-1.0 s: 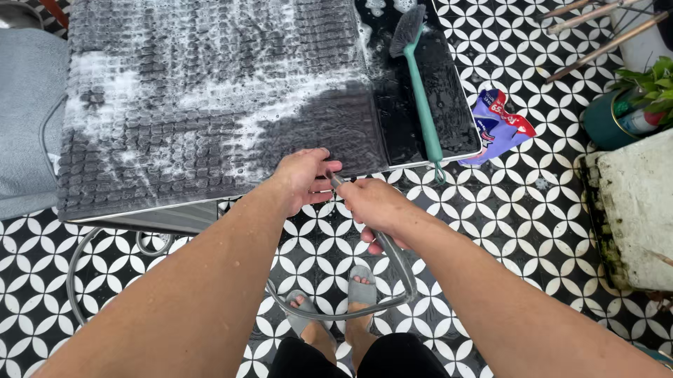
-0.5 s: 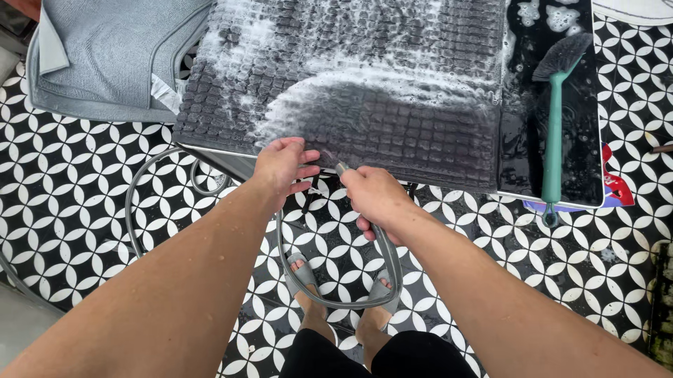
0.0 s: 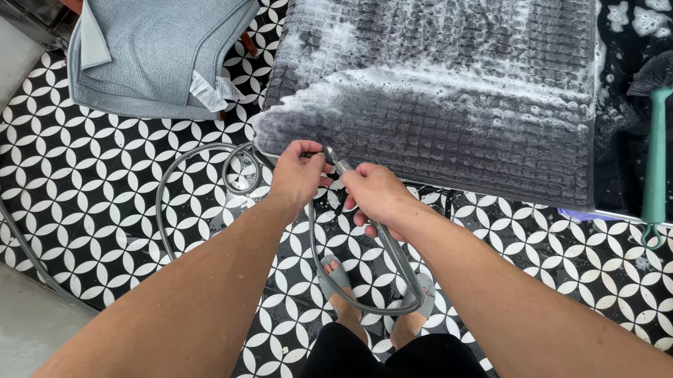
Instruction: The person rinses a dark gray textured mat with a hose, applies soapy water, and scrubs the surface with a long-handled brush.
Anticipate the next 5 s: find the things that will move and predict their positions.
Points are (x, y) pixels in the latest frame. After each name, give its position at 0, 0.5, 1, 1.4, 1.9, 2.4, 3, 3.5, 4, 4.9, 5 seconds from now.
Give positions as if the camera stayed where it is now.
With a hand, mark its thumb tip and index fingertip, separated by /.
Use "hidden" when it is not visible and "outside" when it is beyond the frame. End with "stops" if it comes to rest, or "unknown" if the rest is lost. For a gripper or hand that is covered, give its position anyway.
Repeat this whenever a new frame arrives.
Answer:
gray water hose: (395, 253) (395, 245) (494, 257) (562, 267) (556, 244) (479, 232) (397, 202) (383, 191) (365, 175) (395, 184) (402, 189)
left hand: (322, 155)/(323, 150) (354, 158)/(353, 123) (495, 180)/(512, 148) (553, 190)/(568, 158) (506, 145)/(499, 102) (409, 129)/(392, 82) (347, 111)/(334, 68) (359, 121)/(343, 56) (351, 130)/(339, 59) (364, 124)/(342, 53) (364, 124)/(341, 56)
right hand: (346, 178)/(348, 191) (397, 159)/(391, 170) (528, 170)/(515, 180) (608, 185)/(594, 193) (548, 152)/(541, 165) (434, 138)/(432, 154) (374, 108)/(370, 121) (360, 100)/(357, 115) (345, 79)/(342, 91) (406, 91)/(400, 102) (396, 99)/(391, 110)

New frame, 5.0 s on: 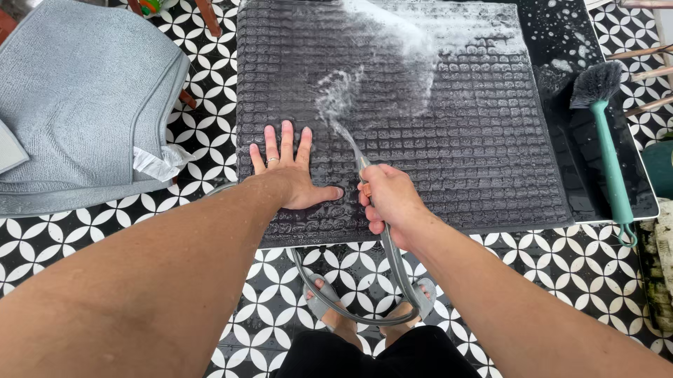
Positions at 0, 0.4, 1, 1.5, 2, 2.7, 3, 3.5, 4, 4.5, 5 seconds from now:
gray water hose: (394, 259) (402, 258) (489, 216) (577, 208) (598, 197) (603, 182) (612, 182) (624, 185) (586, 189) (483, 210) (391, 278)
left hand: (343, 196)/(307, 129) (346, 194)/(308, 128) (384, 181)/(374, 125) (511, 152)/(489, 99) (544, 152)/(507, 85) (526, 152)/(505, 88) (528, 153)/(507, 88) (518, 157)/(508, 99) (466, 145)/(445, 107) (350, 161)/(315, 125) (283, 156)/(244, 125)
right hand: (370, 171)/(368, 181) (380, 171)/(375, 182) (481, 130)/(473, 145) (574, 127)/(566, 142) (569, 115)/(557, 136) (587, 99)/(578, 114) (586, 100)/(581, 116) (573, 107)/(571, 127) (529, 113)/(528, 134) (424, 131)/(426, 151) (308, 212)/(317, 232)

